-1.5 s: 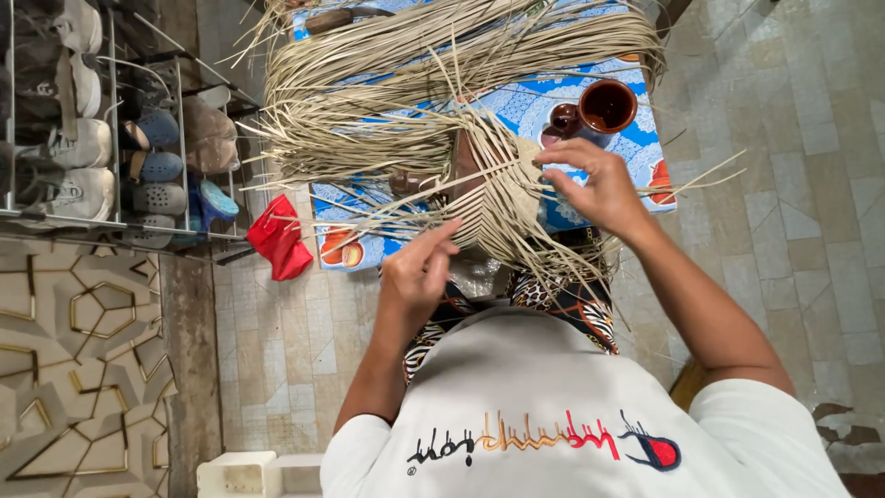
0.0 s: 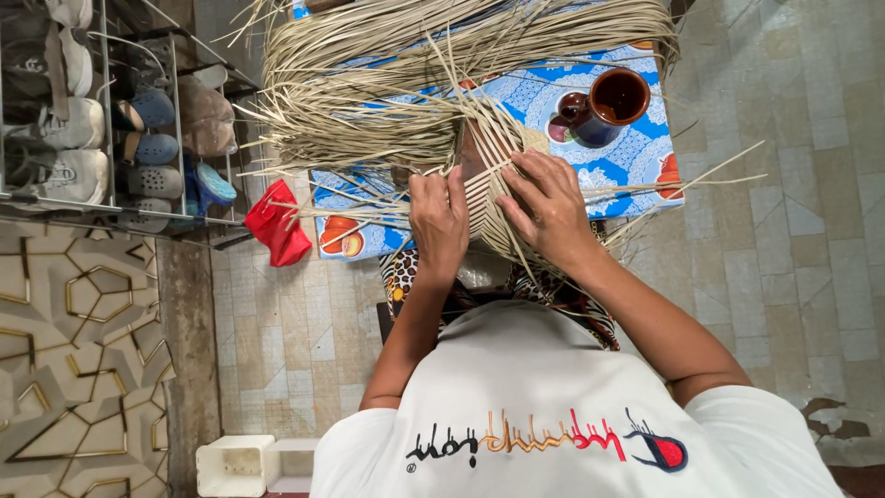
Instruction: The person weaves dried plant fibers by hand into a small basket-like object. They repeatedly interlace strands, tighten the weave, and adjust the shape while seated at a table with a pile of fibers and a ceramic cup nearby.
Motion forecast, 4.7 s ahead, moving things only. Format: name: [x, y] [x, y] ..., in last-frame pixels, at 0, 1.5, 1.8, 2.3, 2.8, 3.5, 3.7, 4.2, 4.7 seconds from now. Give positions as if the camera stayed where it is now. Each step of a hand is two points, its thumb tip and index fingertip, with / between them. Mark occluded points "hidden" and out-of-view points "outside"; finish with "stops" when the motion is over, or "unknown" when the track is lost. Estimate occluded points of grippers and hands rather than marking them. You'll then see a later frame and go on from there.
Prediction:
right hand: [499, 198]/[501, 173] [517, 226]/[524, 135] [510, 204]/[493, 167] [461, 77]/[459, 69] [544, 185]/[527, 111] [549, 222]/[545, 121] [534, 192]/[538, 122] [525, 157]/[532, 119] [535, 195]/[530, 120]

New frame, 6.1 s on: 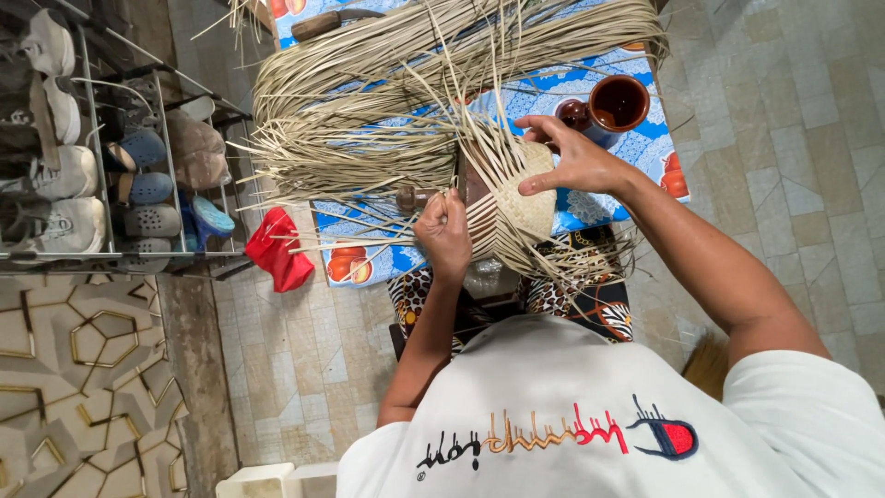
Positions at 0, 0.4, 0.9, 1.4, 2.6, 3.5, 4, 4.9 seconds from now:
right hand: [519, 196]/[516, 122] [509, 167]/[515, 125] [539, 203]/[516, 137] [527, 173]/[512, 109] [513, 168]/[518, 134] [501, 159]/[504, 114] [509, 113]/[525, 140] [512, 130]/[533, 149]

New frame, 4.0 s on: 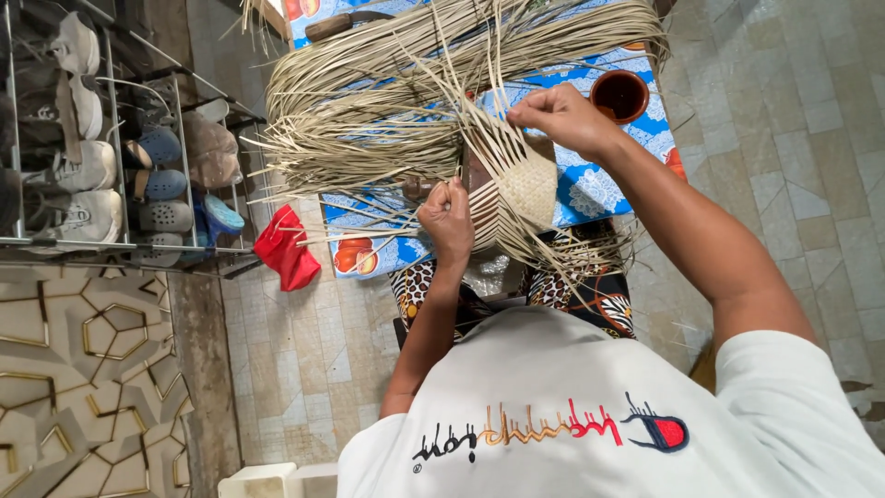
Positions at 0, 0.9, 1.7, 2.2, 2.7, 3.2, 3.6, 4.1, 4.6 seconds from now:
right hand: [508, 110]/[524, 137] [511, 127]/[531, 145] [480, 104]/[479, 114] [541, 156]/[545, 123] [666, 227]/[647, 194] [835, 217]/[838, 242] [581, 260]/[573, 266] [541, 157]/[546, 112] [495, 181]/[477, 168]

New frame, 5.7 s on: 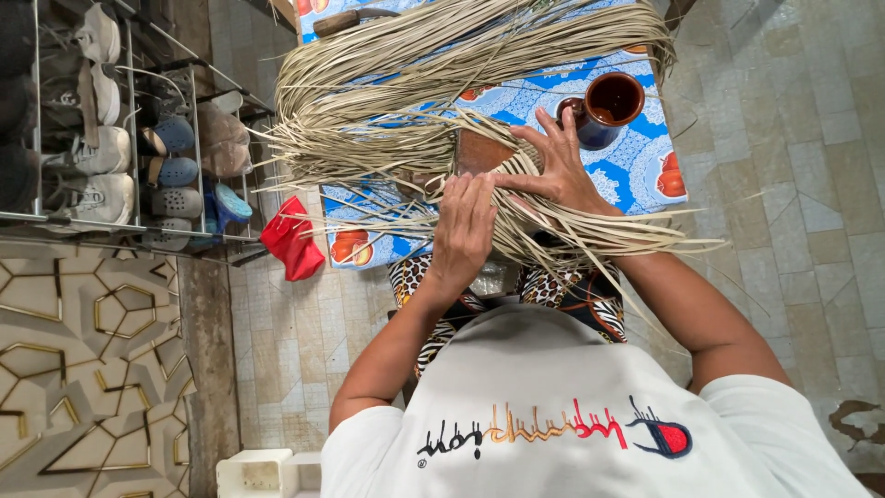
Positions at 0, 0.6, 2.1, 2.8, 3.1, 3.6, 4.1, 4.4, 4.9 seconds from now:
left hand: [496, 207]/[492, 179] [516, 224]/[489, 177] [515, 211]/[503, 173] [509, 204]/[501, 179] [506, 207]/[502, 173] [506, 205]/[496, 180] [513, 208]/[506, 171] stops
right hand: [499, 204]/[487, 177] [498, 200]/[486, 182] [519, 200]/[513, 177] [494, 158]/[502, 154] [521, 179]/[516, 162] [496, 171]/[495, 145] [519, 175]/[518, 158] [500, 152]/[500, 150] [519, 174]/[519, 159]

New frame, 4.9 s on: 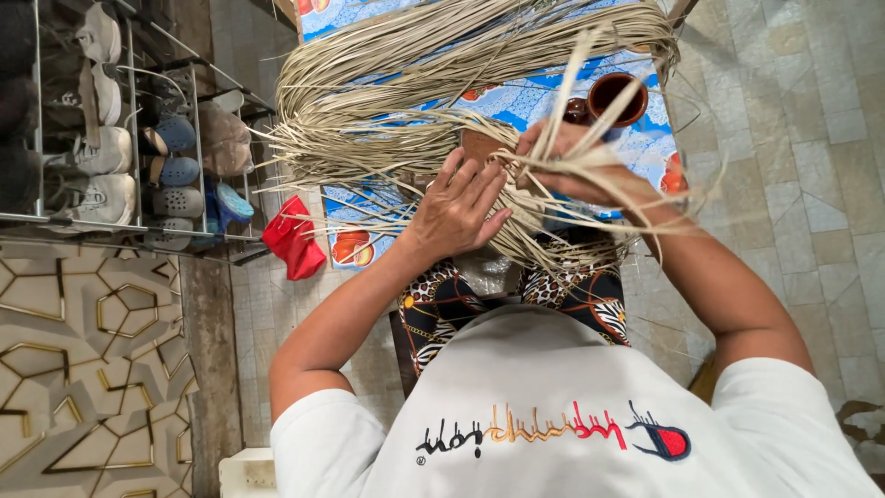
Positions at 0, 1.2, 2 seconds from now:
right hand: [519, 174]/[519, 159] [529, 177]/[521, 153] [495, 144]/[496, 143]

